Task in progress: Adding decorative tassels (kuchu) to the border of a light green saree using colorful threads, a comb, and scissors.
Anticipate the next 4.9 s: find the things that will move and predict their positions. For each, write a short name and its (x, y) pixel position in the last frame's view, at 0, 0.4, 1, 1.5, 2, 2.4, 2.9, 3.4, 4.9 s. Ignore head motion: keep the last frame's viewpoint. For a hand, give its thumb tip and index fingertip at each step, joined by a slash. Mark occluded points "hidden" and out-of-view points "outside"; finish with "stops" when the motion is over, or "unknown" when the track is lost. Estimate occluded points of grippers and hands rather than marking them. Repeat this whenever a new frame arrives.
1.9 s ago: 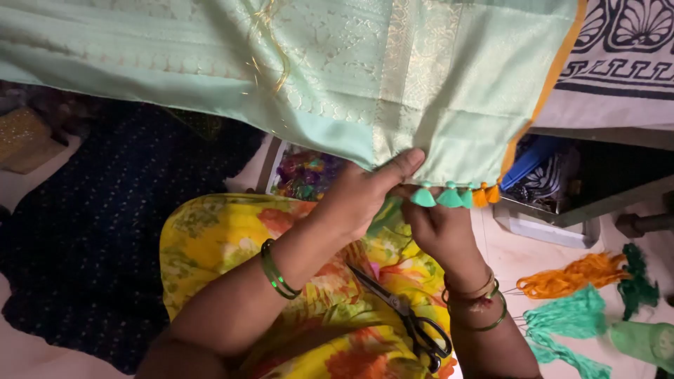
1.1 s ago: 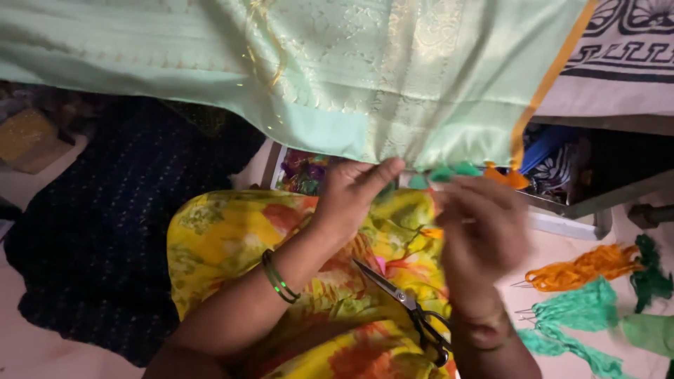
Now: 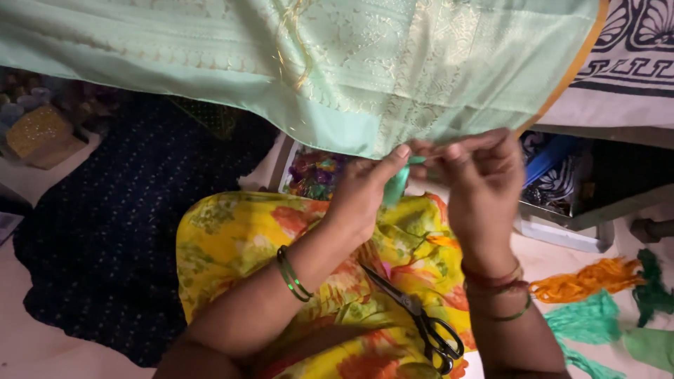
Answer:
light green saree: (371, 72) (373, 71) (371, 70) (364, 101) (395, 119) (377, 107) (369, 85) (384, 76) (374, 73)
pink comb: hidden hidden hidden (379, 264) (373, 263) (369, 262) (507, 261) (483, 225) (468, 201)
mint green thread bundle with needle: (398, 183) (440, 158) (407, 182) (408, 177) (408, 172) (402, 176) (401, 175) (409, 186) (406, 174)
left hand: (405, 152)/(418, 154) (413, 174)/(418, 179) (403, 185)/(415, 189) (409, 164)/(403, 149) (424, 159)/(421, 139) (416, 159)/(415, 138) (415, 156)/(398, 168) (421, 166)/(420, 177) (411, 162)/(406, 166)
right hand: (456, 143)/(465, 145) (508, 122)/(519, 130) (447, 171)/(420, 165) (414, 177)/(404, 174) (398, 264)/(393, 259) (368, 278)/(364, 264) (481, 287)/(473, 271) (483, 236)/(457, 210) (475, 211)/(438, 184)

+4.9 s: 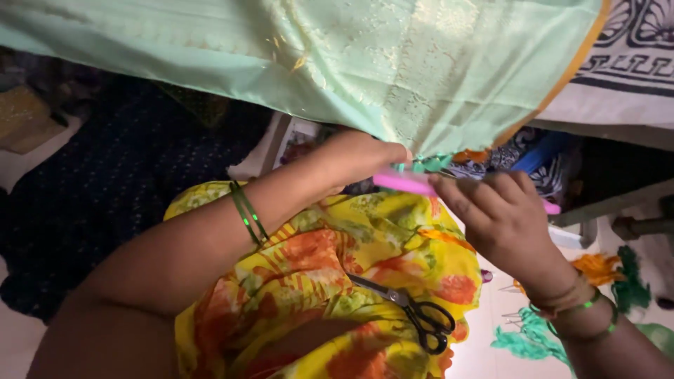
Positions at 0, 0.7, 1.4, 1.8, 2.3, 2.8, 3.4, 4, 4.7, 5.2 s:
light green saree: (369, 63) (366, 65) (374, 67) (372, 66) (376, 64) (367, 63) (355, 68) (371, 65) (365, 66) (363, 68)
pink comb: (463, 194) (469, 221) (517, 240) (489, 199) (469, 214) (459, 204) (397, 277) (410, 281) stops
mint green thread bundle with needle: (400, 167) (391, 180) (405, 189) (401, 177) (401, 187) (394, 176) (390, 166) hidden hidden hidden
left hand: (405, 154)/(400, 160) (405, 157)/(406, 168) (417, 169)/(410, 173) (413, 160)/(410, 158) (407, 165)/(395, 176) (402, 159)/(398, 170) (392, 177)/(400, 181) (401, 176)/(396, 156) (400, 167)/(394, 159) (407, 171)/(410, 169)
right hand: (469, 205)/(433, 177) (463, 235)/(438, 214) (500, 224)/(514, 231) (486, 209)/(492, 198) (442, 221)/(420, 199) (445, 216)/(419, 190) (406, 277)/(405, 256) (406, 176)/(399, 173) (411, 181)/(399, 184) (443, 168)/(449, 168)

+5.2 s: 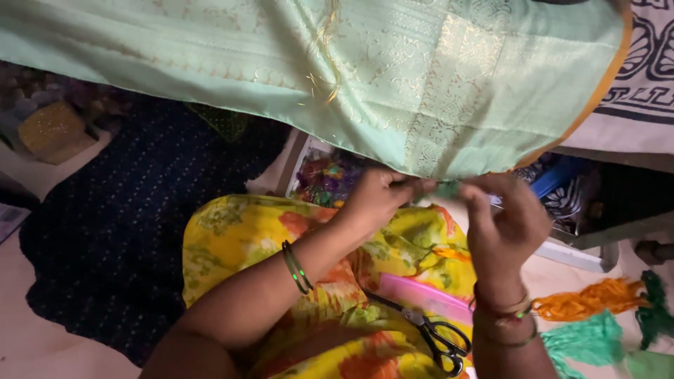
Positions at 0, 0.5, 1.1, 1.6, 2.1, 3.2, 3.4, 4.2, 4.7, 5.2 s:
light green saree: (390, 84) (389, 72) (397, 80) (385, 90) (383, 83) (389, 68) (391, 62) (390, 83) (400, 88) (405, 80)
mint green thread bundle with needle: hidden hidden (406, 187) (415, 202) hidden hidden hidden hidden (378, 186) (395, 183)
left hand: (428, 185)/(431, 183) (411, 191)/(402, 187) (407, 175)/(403, 174) (416, 184)/(419, 188) (411, 182)/(422, 184) (405, 182)/(394, 151) (402, 176)/(399, 177) (407, 185)/(412, 184) (403, 189)/(401, 181) (409, 190)/(407, 184)
right hand: (466, 183)/(472, 183) (398, 122)/(402, 124) (498, 270)/(486, 270) (560, 260)/(559, 253) (416, 234)/(408, 198) (426, 171)/(406, 164) (389, 166)/(381, 157) (416, 193)/(419, 176) (427, 193)/(402, 180) (439, 163)/(434, 154)

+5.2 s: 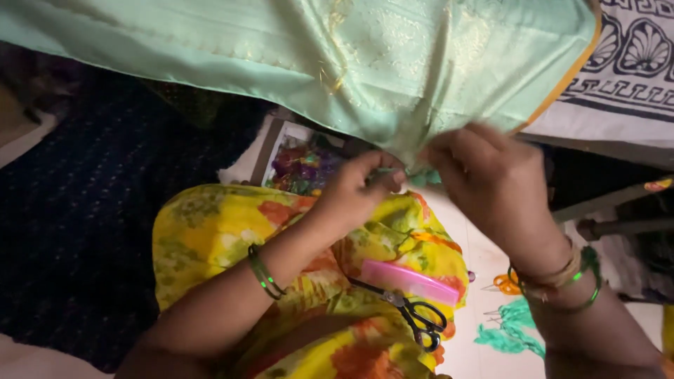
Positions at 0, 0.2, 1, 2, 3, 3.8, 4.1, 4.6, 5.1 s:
light green saree: (395, 65) (394, 67) (412, 62) (416, 65) (423, 73) (422, 70) (425, 74) (435, 66) (435, 66)
mint green thread bundle with needle: (383, 172) (407, 174) (388, 161) hidden hidden (424, 189) (418, 184) (409, 176) (422, 170)
thin gold thread: hidden hidden hidden hidden hidden hidden hidden (443, 181) (431, 167)
left hand: (397, 178)/(396, 172) (394, 178)/(395, 174) (398, 165)/(399, 158) (408, 169)/(400, 166) (418, 190)/(422, 182) (415, 188)/(415, 184) (407, 195)/(406, 195) (415, 205)/(408, 193) (402, 170)/(413, 161)
right hand: (434, 150)/(431, 142) (429, 183)/(430, 173) (436, 153)/(436, 140) (421, 163)/(418, 167) (450, 189)/(441, 178) (434, 198)/(437, 181) (455, 172)/(450, 172) (424, 186)/(426, 184) (445, 175)/(450, 170)

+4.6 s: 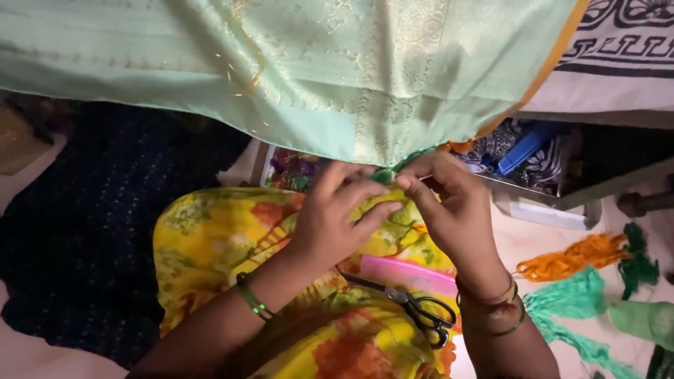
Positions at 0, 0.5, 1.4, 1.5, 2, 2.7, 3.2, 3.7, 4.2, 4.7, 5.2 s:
mint green thread bundle with needle: (382, 176) (391, 159) stops
thin gold thread: (419, 179) (400, 166) (388, 159) (392, 160) hidden hidden hidden (395, 179) (381, 177) (386, 158) (370, 143)
left hand: (390, 206)/(381, 194) (369, 171)/(379, 161) (371, 155)/(364, 157) (374, 161)/(370, 162) (386, 179)/(385, 173) (381, 179)/(374, 173) (391, 188)/(385, 182) (375, 169)/(371, 169) (376, 199)/(373, 197) (376, 172)/(372, 168) (369, 162)/(364, 158)
right hand: (401, 185)/(403, 183) (419, 173)/(422, 168) (424, 179)/(405, 169) (418, 175)/(410, 167) (404, 163)/(401, 152) (406, 178)/(403, 169) (447, 171)/(448, 163) (430, 186)/(443, 186) (381, 218)/(381, 216) (497, 348)/(485, 339) unknown

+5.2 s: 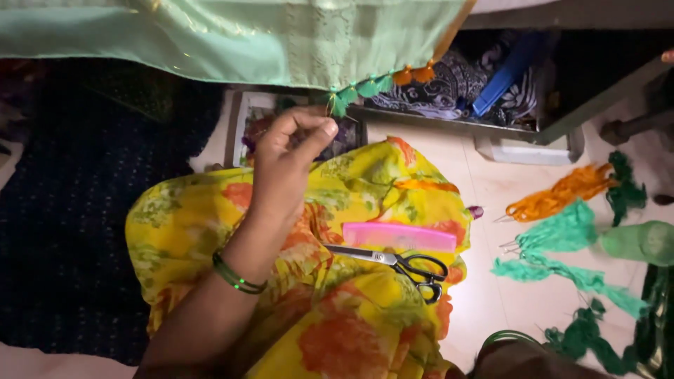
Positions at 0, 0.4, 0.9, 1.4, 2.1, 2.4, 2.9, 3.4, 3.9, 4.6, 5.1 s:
light green saree: (279, 37) (279, 37) (279, 37) (279, 37) (279, 37) (279, 37) (279, 37) (279, 37) (279, 37) (279, 37) (289, 73)
black-handled scissors: (393, 261) (392, 264) (426, 277) (417, 193) (460, 163) (443, 141) (394, 129) (396, 137) (390, 282) (381, 277) (381, 277)
mint green thread bundle with needle: (337, 106) (336, 111) (311, 105) (311, 113) (317, 124) (316, 111) (316, 117) (313, 126) (284, 144) (324, 161) (402, 223)
left hand: (332, 128)/(326, 124) (343, 118)/(334, 117) (320, 111)/(313, 115) (313, 117)/(309, 122) (333, 104)/(340, 105) (330, 117)/(343, 120) (332, 126)/(343, 125) (327, 123)/(334, 124) (295, 144)/(302, 142) (308, 138)/(299, 107) (370, 109)/(375, 115)

